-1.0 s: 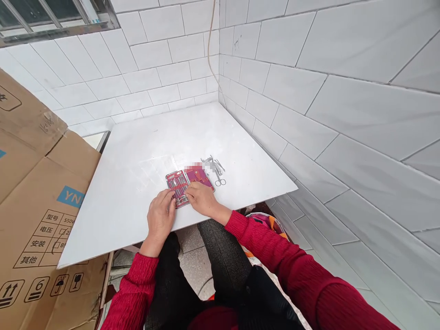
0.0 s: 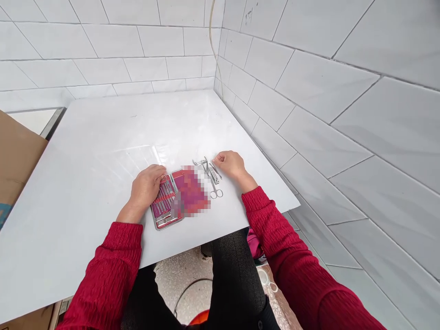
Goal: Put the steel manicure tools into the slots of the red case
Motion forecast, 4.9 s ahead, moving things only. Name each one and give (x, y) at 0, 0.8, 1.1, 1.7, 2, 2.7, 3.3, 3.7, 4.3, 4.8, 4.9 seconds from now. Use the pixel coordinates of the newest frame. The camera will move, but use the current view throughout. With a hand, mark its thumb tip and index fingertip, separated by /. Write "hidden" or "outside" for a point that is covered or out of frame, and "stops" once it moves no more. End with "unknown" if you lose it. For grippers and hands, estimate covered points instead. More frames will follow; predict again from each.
left hand: (162, 174)/(169, 177) (161, 181)/(167, 183) (162, 181)/(166, 184) (162, 182)/(165, 185) (161, 182)/(166, 187) (159, 184)/(163, 191) (157, 187)/(161, 195) (158, 188)/(161, 196) (149, 189)/(154, 186) (158, 240)/(153, 224) (162, 244)/(154, 226)
right hand: (215, 161)/(216, 165) (222, 168)/(219, 172) (222, 165)/(219, 169) (222, 170)/(219, 173) (221, 170)/(220, 174) (218, 175)/(217, 178) (218, 177)/(218, 182) (216, 174)/(216, 179) (218, 167)/(216, 170) (217, 174)/(217, 178) (218, 174)/(218, 179)

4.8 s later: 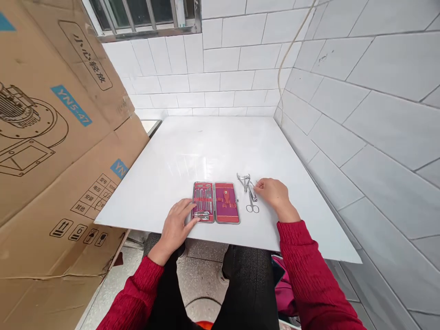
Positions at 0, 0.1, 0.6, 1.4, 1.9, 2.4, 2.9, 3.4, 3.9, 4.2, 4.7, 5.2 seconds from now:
flat steel tweezers: hidden hidden hidden hidden (258, 186) (262, 189) (263, 190) (262, 193) (227, 221) (219, 231) (226, 235) (234, 192)
left hand: (199, 217)/(198, 205) (201, 222)/(198, 208) (202, 230)/(198, 212) (201, 229)/(197, 213) (201, 220)/(198, 205) unknown
right hand: (259, 189)/(258, 192) (259, 189)/(258, 193) (258, 193)/(256, 195) (261, 194)/(259, 199) (262, 193)/(261, 194) (263, 195)/(264, 194) (260, 194)/(262, 184) (258, 193)/(261, 192) (227, 221)/(227, 218) (220, 235)/(222, 234) (222, 236)/(226, 232) (232, 187)/(234, 182)

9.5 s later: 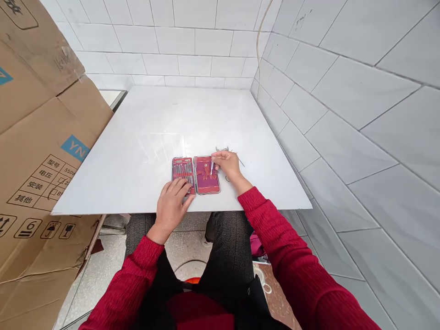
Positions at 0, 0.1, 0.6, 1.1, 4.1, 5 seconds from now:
right hand: (211, 158)/(211, 157) (211, 158)/(211, 157) (211, 158)/(210, 159) (211, 161)/(208, 161) (233, 159)/(232, 160) (236, 160)/(237, 160)

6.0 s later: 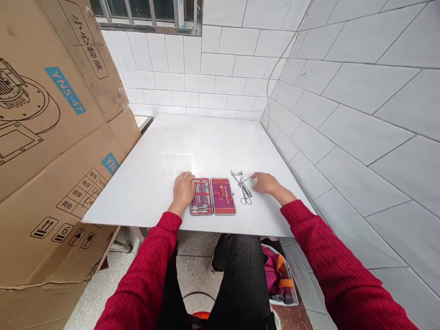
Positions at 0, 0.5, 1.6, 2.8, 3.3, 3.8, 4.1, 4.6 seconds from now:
thin steel pick: (247, 179) (241, 174) (229, 187) (228, 191) (228, 194) (228, 194) (228, 194) hidden
slim steel nail file: hidden hidden hidden (250, 178) (247, 181) (246, 177) (246, 173) (230, 182)
right hand: (256, 188)/(253, 181) (239, 176)/(240, 170) (228, 182)/(227, 178) (233, 183)/(230, 185) (253, 182)/(247, 179) (249, 180)/(247, 181) (246, 176)/(246, 178) (235, 181)/(228, 183)

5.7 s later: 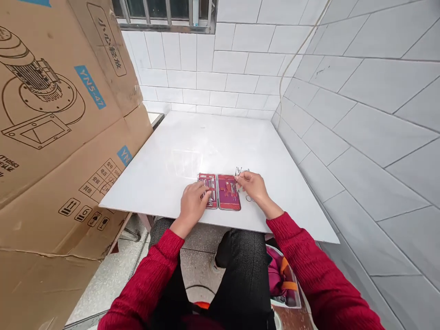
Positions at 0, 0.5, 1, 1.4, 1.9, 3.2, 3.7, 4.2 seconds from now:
slim steel nail file: (237, 179) (239, 189) (236, 184) (237, 188) stops
small steel scissors: (251, 194) (251, 194) (251, 194) (251, 194) (251, 194) (251, 194) (251, 194) (256, 179)
left hand: (211, 193)/(213, 193) (206, 210)/(207, 203) (205, 178)/(208, 179) (205, 174)/(208, 178) stops
right hand: (233, 177)/(237, 184) (236, 183)/(242, 191) (233, 185)/(240, 189) (231, 186)/(241, 191) (233, 180)/(232, 179) (256, 172)/(253, 173) (250, 181)/(251, 180) (257, 184)/(257, 184)

